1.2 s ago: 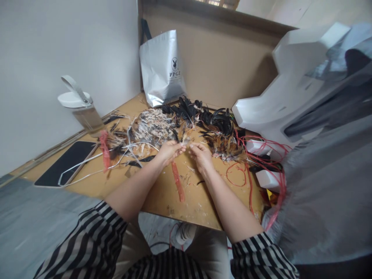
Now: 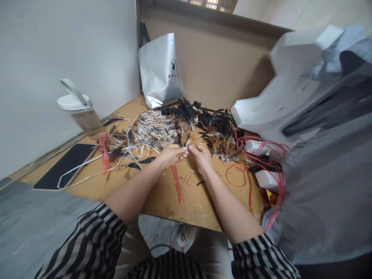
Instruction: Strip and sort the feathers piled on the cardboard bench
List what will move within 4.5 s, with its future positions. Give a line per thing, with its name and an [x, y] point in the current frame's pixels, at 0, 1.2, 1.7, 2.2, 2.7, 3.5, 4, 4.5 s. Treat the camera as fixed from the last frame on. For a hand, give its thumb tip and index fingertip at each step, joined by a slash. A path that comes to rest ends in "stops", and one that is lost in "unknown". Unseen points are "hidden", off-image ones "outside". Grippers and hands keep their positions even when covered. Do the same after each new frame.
bunch of brown and black feathers: [189, 140] [189, 143] [191, 142] [192, 142] [184, 141] [168, 129] stops
left hand: [188, 149]/[187, 151] [190, 155]/[191, 157] [190, 155]/[191, 157] [192, 152]/[190, 158] [187, 147]/[189, 148] [170, 134]/[170, 136] stops
right hand: [190, 147]/[190, 147] [188, 149]/[190, 155] [188, 150]/[189, 155] [188, 149]/[190, 157] [187, 153]/[186, 146] [180, 129]/[177, 130] [180, 124]/[176, 124] unknown

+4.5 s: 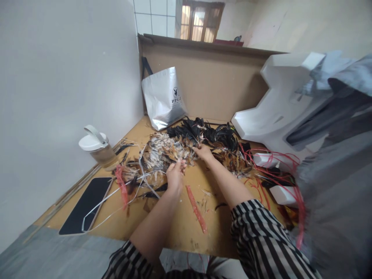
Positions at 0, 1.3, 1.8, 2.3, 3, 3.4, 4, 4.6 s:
bunch of brown and black feathers: [180, 156] [181, 158] [180, 155] [181, 157] [183, 160] [184, 155] [195, 162] [197, 162]

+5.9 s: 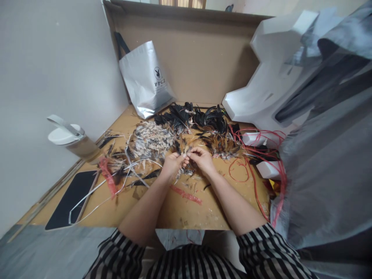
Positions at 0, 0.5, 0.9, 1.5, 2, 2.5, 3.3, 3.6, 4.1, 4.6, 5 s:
small black feather: hidden hidden hidden hidden hidden hidden [198, 152] [196, 147] [190, 147] stops
left hand: [189, 155]/[187, 157] [190, 156]/[189, 158] [191, 159]/[192, 161] [193, 160]/[191, 165] [194, 160]/[193, 161] [187, 153]/[187, 156] [183, 151]/[183, 151] [185, 152]/[186, 153] [187, 155]/[188, 156] stops
right hand: [188, 154]/[189, 154] [189, 153]/[191, 154] [190, 155]/[191, 156] [187, 157]/[191, 163] [189, 155]/[194, 160] [197, 148]/[196, 147] [201, 155]/[201, 157] [197, 151]/[198, 152] [190, 154]/[191, 154] stops

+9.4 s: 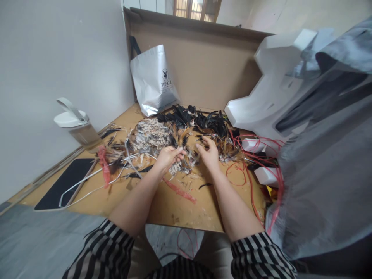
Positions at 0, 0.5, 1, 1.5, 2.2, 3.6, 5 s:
bunch of brown and black feathers: [181, 139] [188, 141] [185, 142] [175, 134] [170, 131] [185, 140] [188, 148]
red plastic strip: [181, 192] [181, 192] [181, 192] [181, 192] [178, 166] [185, 164] [187, 185]
left hand: [184, 149]/[184, 152] [189, 154]/[189, 158] [187, 151]/[186, 157] [177, 143]/[178, 149] [174, 140]/[175, 144] [187, 150]/[185, 153] [179, 164]/[182, 163]
right hand: [198, 145]/[200, 139] [189, 150]/[191, 155] [188, 149]/[189, 152] [182, 180]/[182, 182] [184, 177]/[186, 179] [188, 154]/[188, 159] [217, 145]/[219, 145]

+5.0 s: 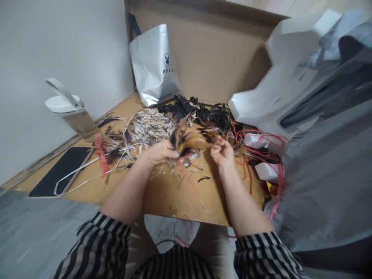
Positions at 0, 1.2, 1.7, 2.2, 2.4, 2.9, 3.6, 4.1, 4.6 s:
bunch of brown and black feathers: [189, 140] [188, 140] [185, 137] [184, 137] [185, 137] [181, 143] [190, 138] [184, 142] [204, 146]
left hand: [179, 156]/[182, 155] [187, 150]/[190, 150] [186, 144]/[185, 147] [190, 148]/[188, 152] [191, 151]/[188, 154] [194, 165]/[189, 170] [190, 145]/[189, 149] [186, 152]/[186, 158] [196, 154]/[192, 162]

